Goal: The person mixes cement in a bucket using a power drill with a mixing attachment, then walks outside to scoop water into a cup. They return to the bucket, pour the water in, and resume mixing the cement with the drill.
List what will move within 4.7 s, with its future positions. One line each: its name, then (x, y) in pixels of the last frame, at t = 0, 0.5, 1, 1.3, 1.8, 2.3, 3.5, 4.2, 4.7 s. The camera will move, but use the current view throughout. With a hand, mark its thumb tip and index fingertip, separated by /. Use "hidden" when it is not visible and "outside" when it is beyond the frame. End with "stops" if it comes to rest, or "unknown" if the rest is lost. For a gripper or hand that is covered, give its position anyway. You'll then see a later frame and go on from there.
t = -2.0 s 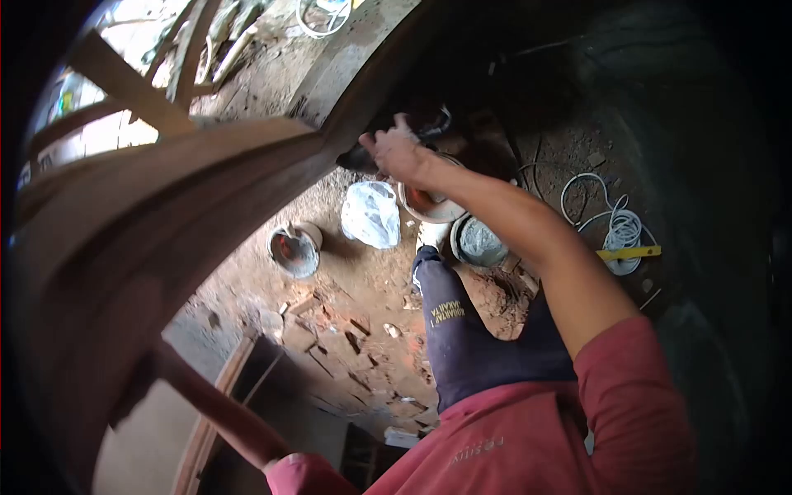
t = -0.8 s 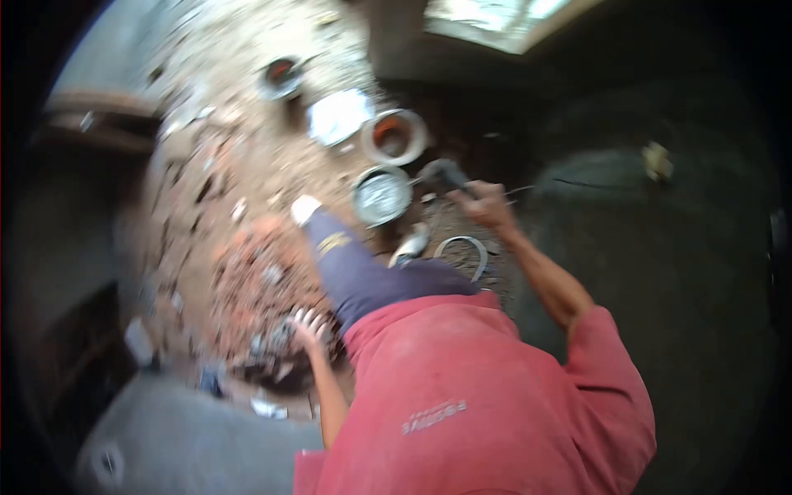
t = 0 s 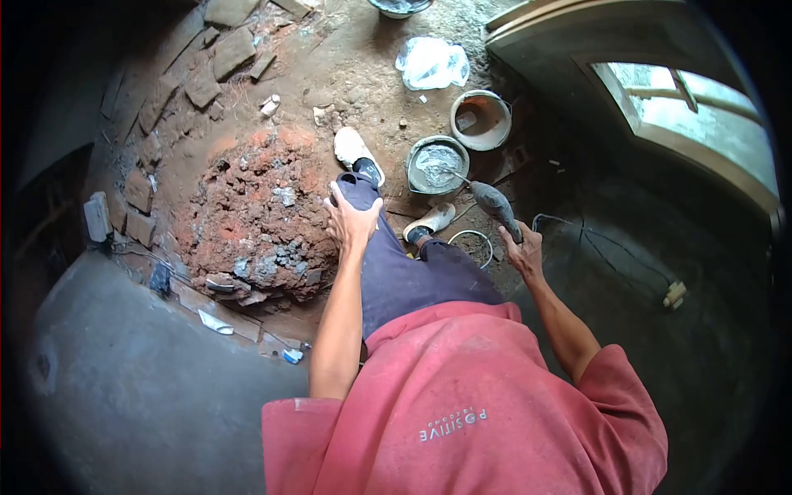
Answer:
gray power drill with mixing attachment: (493, 202) (483, 189) (468, 191) (479, 198) (476, 208) (475, 200) (487, 209) (490, 204) (467, 180)
left hand: (378, 199)/(329, 178) (397, 205)/(352, 192) (405, 220)/(363, 209) (405, 222)/(364, 211) (399, 218)/(359, 210) (399, 215)/(359, 206) (393, 210)/(353, 202) stops
right hand: (499, 226)/(505, 219) (493, 206)/(498, 207) (482, 209)/(484, 204) (495, 216)/(498, 211) (491, 227)/(494, 222) (490, 219)/(493, 213) (500, 230)/(503, 224) (504, 225)/(507, 221) (481, 198)/(483, 193)

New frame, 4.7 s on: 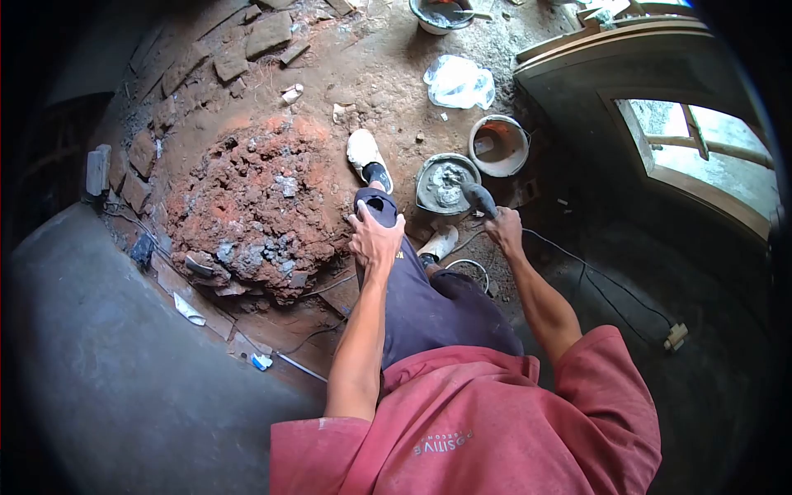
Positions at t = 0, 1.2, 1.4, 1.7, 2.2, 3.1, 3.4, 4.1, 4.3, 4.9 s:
gray power drill with mixing attachment: (479, 198) (497, 212) (485, 197) (474, 200) (471, 199) (481, 185) (481, 184) (483, 191) stops
small translucent plastic cup: hidden hidden hidden hidden hidden (487, 155) (491, 153) (518, 150) (537, 178) (592, 262)
left hand: (399, 214)/(355, 197) (400, 216)/(357, 199) (421, 216)/(393, 188) (483, 211)/(459, 208) (488, 232)/(461, 214) (498, 221)/(460, 195) (500, 219)/(460, 196) (491, 219)/(448, 201) (460, 231)/(424, 208) (295, 261)/(291, 258)
right hand: (492, 218)/(494, 214) (509, 234)/(512, 231) (495, 215)/(498, 213) (479, 236)/(482, 227) (488, 153)/(484, 141) (487, 157)/(493, 149) (490, 158)/(497, 144) (517, 151)/(527, 151) (532, 171)/(545, 174) (587, 243)/(594, 248)

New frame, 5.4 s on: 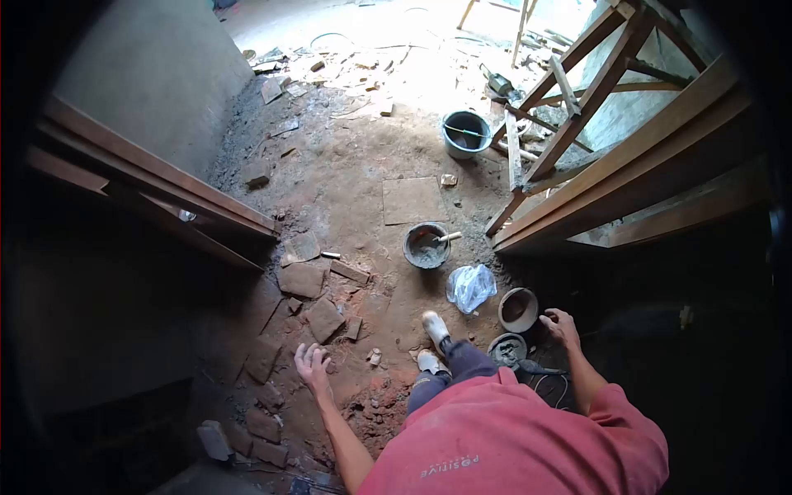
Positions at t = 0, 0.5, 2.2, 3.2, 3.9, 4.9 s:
small translucent plastic cup: (549, 318) hidden (473, 73) (457, 18) outside outside
left hand: (320, 350)/(305, 344) (336, 337)/(332, 331) (363, 47)/(360, 53) outside outside outside
right hand: (541, 316)/(547, 309) (484, 249)/(486, 253) (463, 70)/(476, 77) (455, 17)/(459, 19) outside outside

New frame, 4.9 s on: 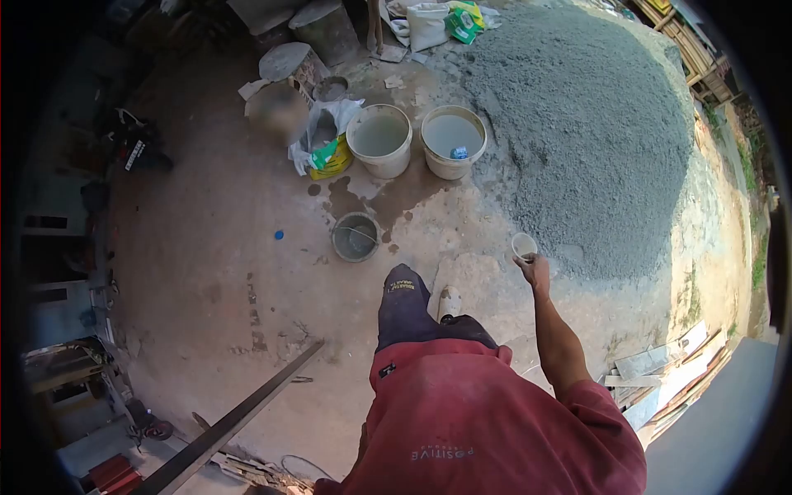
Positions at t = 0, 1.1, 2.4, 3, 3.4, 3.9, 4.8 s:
small translucent plastic cup: (523, 246) (450, 139) (497, 458) outside outside outside outside
left hand: (375, 412)/(379, 407) (311, 278)/(306, 291) (499, 254)/(495, 247) (545, 435)/(549, 428) outside outside outside
right hand: (514, 257)/(523, 259) (454, 144)/(455, 144) (491, 447)/(490, 453) outside outside outside outside

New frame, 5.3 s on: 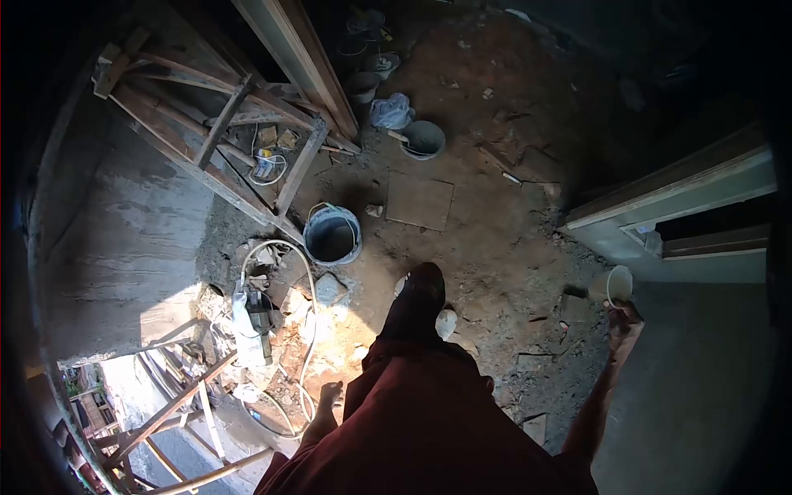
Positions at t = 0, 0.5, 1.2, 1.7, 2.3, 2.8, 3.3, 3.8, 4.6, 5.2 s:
small translucent plastic cup: (613, 286) (598, 106) (488, 4) (414, 24) (396, 48) (395, 44) (393, 42) (399, 44) (377, 45) (295, 80)
left hand: (342, 376)/(342, 379) (377, 212)/(383, 226) (424, 106)/(416, 114) (466, 60)/(446, 70) (455, 50)/(438, 64) (453, 46)/(440, 62) (455, 42)/(443, 57) (449, 40)/(443, 56) (438, 39)/(438, 56) (432, 41)/(430, 59)
right hand: (607, 303)/(613, 297) (602, 118)/(605, 112) (494, 9)/(494, 7) (422, 25)/(420, 24) (402, 49)/(403, 48) (399, 46)/(400, 44) (397, 45)/(396, 43) (398, 47)/(399, 44) (381, 48)/(382, 47) (296, 83)/(292, 84)

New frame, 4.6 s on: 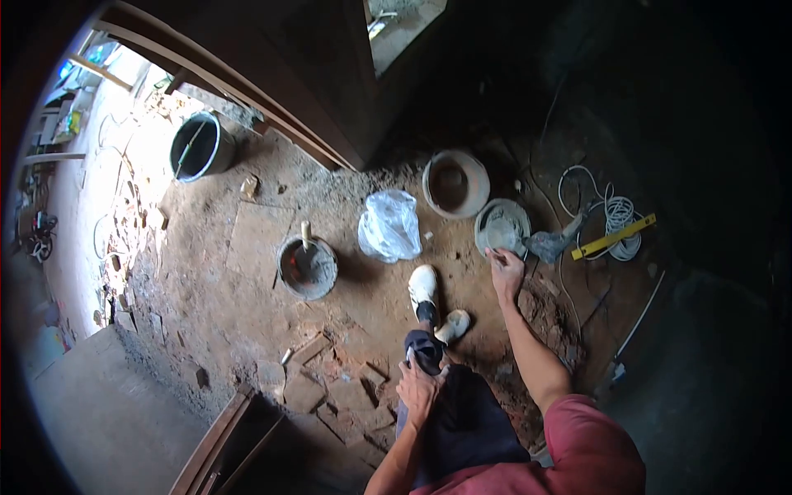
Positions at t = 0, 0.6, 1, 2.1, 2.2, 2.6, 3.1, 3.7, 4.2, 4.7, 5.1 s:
gray power drill with mixing attachment: (546, 245) (546, 245) (546, 245) (546, 245) (546, 245) (546, 245) (534, 244) (523, 244) (575, 242) (537, 244) (574, 240)
small translucent plastic cup: (499, 236) (384, 49) (372, 50) (372, 50) (372, 50) (372, 50) (372, 50) hidden hidden hidden hidden
left hand: (448, 367)/(410, 349) (456, 350)/(419, 331) (460, 353)/(423, 333) (468, 330)/(442, 328) (501, 326)/(473, 327) (586, 335)/(555, 343) (575, 306)/(539, 342) (562, 302)/(534, 329) (553, 308)/(525, 331) (570, 298)/(548, 323) (566, 300)/(544, 325)
right hand: (487, 243)/(495, 245) (375, 53)/(382, 46) (409, 66)/(425, 54) (600, 252)/(594, 230) (603, 243)/(595, 225) (610, 254)/(601, 247) (581, 239)/(568, 209) (538, 257)/(541, 236) (597, 253)/(598, 239) (553, 256)/(552, 242) (595, 251)/(589, 237)

